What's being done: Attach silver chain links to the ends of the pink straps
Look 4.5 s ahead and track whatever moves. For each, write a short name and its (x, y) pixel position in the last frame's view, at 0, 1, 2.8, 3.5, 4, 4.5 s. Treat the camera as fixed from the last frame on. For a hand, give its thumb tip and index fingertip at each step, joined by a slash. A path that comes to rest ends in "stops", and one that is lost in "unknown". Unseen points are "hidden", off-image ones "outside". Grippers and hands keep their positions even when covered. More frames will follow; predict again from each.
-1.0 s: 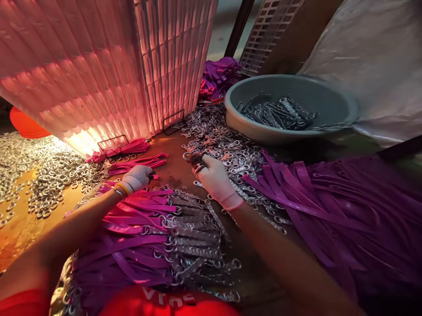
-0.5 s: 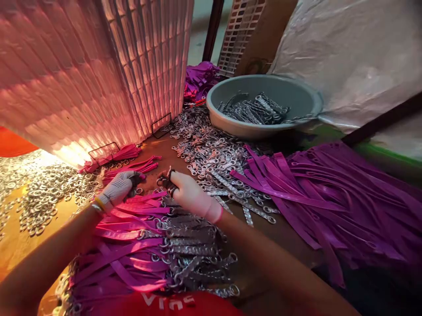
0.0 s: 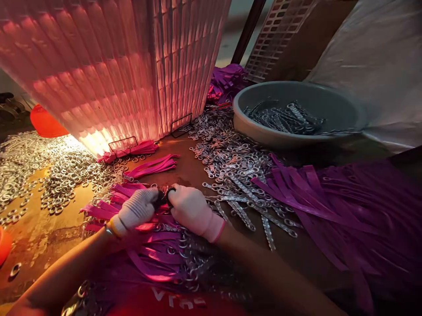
pink strap: (158, 204) (142, 208) hidden hidden hidden hidden
left hand: (160, 203)/(160, 206) (110, 197)/(114, 193) unknown
right hand: (175, 200)/(171, 201) (187, 227)/(186, 224) (180, 209)/(177, 208) (186, 211)/(180, 215) (187, 217)/(180, 216) (188, 207)/(182, 208)

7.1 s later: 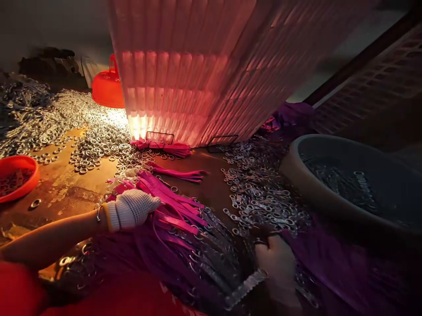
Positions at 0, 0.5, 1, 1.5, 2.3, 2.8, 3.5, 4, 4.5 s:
pink strap: hidden hidden hidden hidden hidden hidden (179, 168) (175, 180) (167, 223)
silver chain link: (247, 288) (233, 265) (192, 221) (188, 235) (192, 251) (191, 244) (205, 228) (205, 200) (188, 245)
right hand: (260, 235)/(252, 232) (222, 246)/(210, 229) (195, 237)/(182, 223) (192, 226)/(185, 206) (202, 241)/(191, 228) (196, 244)/(196, 241) (209, 243)/(197, 226) (213, 211)/(201, 201) (202, 261)/(187, 247)

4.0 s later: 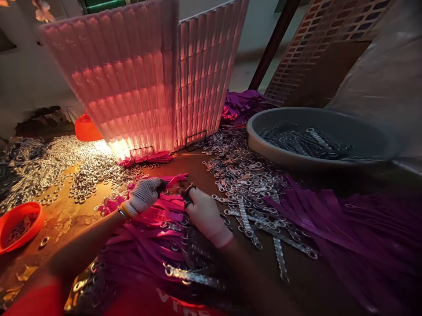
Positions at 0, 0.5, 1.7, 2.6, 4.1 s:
pink strap: (158, 186) (151, 220) (155, 211) (160, 223) (134, 215)
silver chain link: (184, 195) (172, 234) (176, 241) (201, 256) hidden
left hand: (166, 189)/(170, 187) (157, 218)/(152, 231) (169, 243)/(167, 252) (132, 210)/(135, 205) (162, 245)/(164, 250)
right hand: (192, 202)/(182, 197) (184, 242)/(172, 236) (184, 253)/(175, 244) (209, 258)/(205, 256) (176, 241)/(169, 223)

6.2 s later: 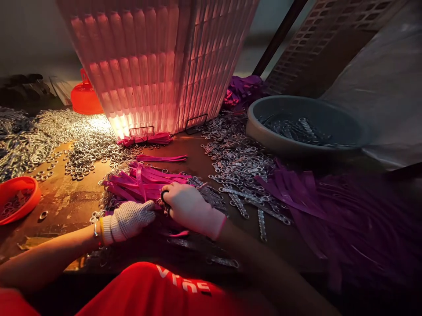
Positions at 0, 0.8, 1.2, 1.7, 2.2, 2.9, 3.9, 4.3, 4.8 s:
pink strap: (173, 234) (170, 231) (172, 231) (173, 232) (163, 197) hidden hidden hidden hidden
silver chain link: (162, 204) (179, 197) (182, 202) (180, 207) (210, 214) hidden hidden hidden hidden
silver chain link: hidden hidden hidden hidden hidden (215, 191) (181, 195) (185, 196) (207, 191)
right hand: (169, 205)/(166, 204) (194, 210)/(185, 211) (195, 208)/(189, 208) (191, 215)/(189, 216) (214, 205)/(210, 200) (214, 188)/(203, 177) (192, 199)/(188, 201) (188, 205)/(194, 211) (210, 191)/(202, 188)

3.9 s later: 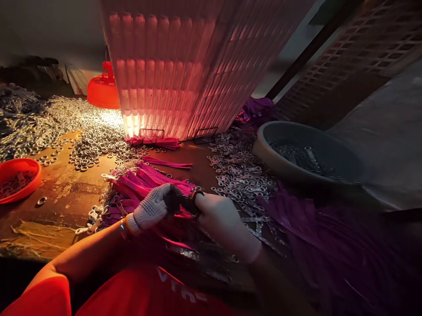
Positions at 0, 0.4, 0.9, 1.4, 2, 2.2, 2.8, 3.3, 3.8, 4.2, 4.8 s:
pink strap: hidden hidden (169, 159) (176, 156) (177, 190) (170, 180) (170, 181) (170, 179) (176, 194) (176, 186) hidden
silver chain link: (190, 202) (195, 203) (214, 202) (215, 195) (189, 191) (189, 190) (182, 201) (186, 201) (189, 213) (200, 223) hidden
silver chain link: hidden hidden hidden hidden hidden hidden (274, 235) (274, 235) (274, 235) (274, 235) (264, 225)
left hand: (184, 198)/(181, 202) (189, 199)/(186, 208) (197, 159)/(196, 159) (198, 157)/(193, 162) (186, 185)/(179, 193) (183, 188)/(178, 196) (171, 209)/(178, 216) (182, 203)/(180, 209) (173, 196)/(171, 200) (144, 174)/(145, 170) (188, 188)/(192, 181)
right hand: (199, 207)/(194, 209) (196, 213)/(201, 220) (217, 203)/(209, 198) (220, 202)/(213, 202) (195, 201)/(187, 201) (195, 201)/(189, 203) (191, 209)/(188, 214) (200, 216)/(190, 212) (198, 216)/(195, 217) (203, 222)/(197, 218) (267, 228)/(265, 227)

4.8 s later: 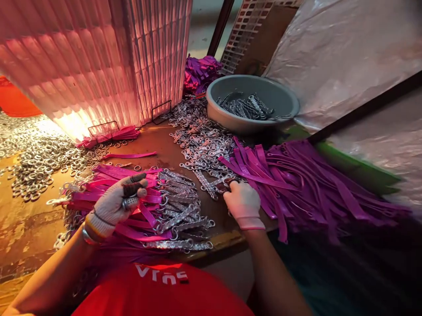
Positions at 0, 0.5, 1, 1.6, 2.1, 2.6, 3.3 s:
pink strap: (131, 155) (131, 155) (131, 155) (131, 155) (116, 160) (122, 158) (140, 207)
silver chain link: (223, 191) (219, 185) (125, 219) (122, 215) (157, 202) (165, 197) (140, 203)
left hand: (142, 188)/(144, 178) (134, 206)/(141, 196) (137, 214)/(143, 194) (128, 208)/(127, 209) (150, 150)/(150, 154) (145, 149)/(144, 154) (137, 200)/(133, 209)
right hand: (229, 190)/(229, 189) (228, 193)/(227, 192) (141, 221)/(125, 205) (141, 211)/(140, 213) (160, 202)/(159, 209) (171, 205)/(162, 206) (150, 201)/(151, 206)

